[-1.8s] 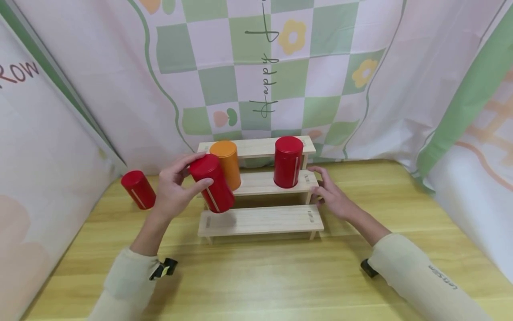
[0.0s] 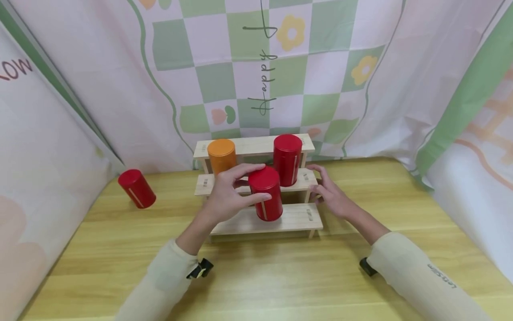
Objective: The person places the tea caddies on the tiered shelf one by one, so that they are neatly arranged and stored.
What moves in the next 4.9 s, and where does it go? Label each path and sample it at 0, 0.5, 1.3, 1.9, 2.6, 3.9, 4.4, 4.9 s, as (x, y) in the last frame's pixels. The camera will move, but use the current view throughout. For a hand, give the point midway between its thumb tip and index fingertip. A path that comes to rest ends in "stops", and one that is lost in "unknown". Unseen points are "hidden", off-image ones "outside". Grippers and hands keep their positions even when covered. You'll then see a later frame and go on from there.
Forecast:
red cylindrical tea caddy: (266, 193) (279, 199) (286, 202) stops
left hand: (277, 179) (291, 186) (300, 190) (303, 190) (304, 189) (290, 188) (267, 189) (248, 191)

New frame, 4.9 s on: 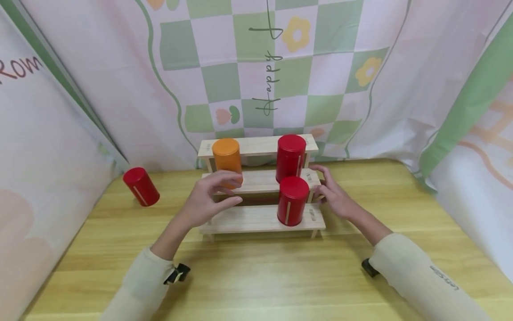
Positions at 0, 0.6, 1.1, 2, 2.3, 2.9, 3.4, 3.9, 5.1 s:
left hand: (252, 190) (236, 189) (220, 184) (191, 178) (182, 177) (154, 175) (143, 173) (147, 174) (151, 177)

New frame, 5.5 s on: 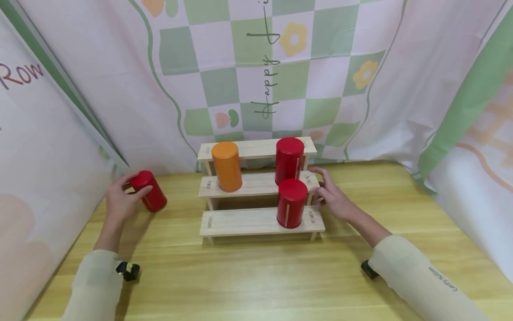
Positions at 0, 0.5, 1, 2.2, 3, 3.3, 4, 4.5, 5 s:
red cylindrical tea caddy: (149, 191) (158, 189) (166, 188) (168, 183) (170, 178) (172, 178) (184, 181) (198, 186) (211, 194)
left hand: (155, 178) (164, 176) (171, 175) (172, 170) (174, 165) (175, 164) (186, 167) (201, 175) (216, 185)

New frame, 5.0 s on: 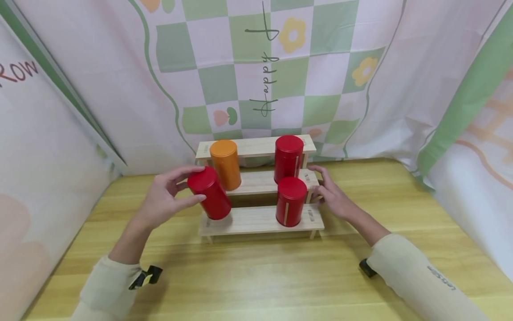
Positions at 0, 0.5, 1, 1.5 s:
red cylindrical tea caddy: (210, 193) (221, 201) (225, 205) (226, 205)
left hand: (214, 184) (228, 192) (234, 198) (235, 197)

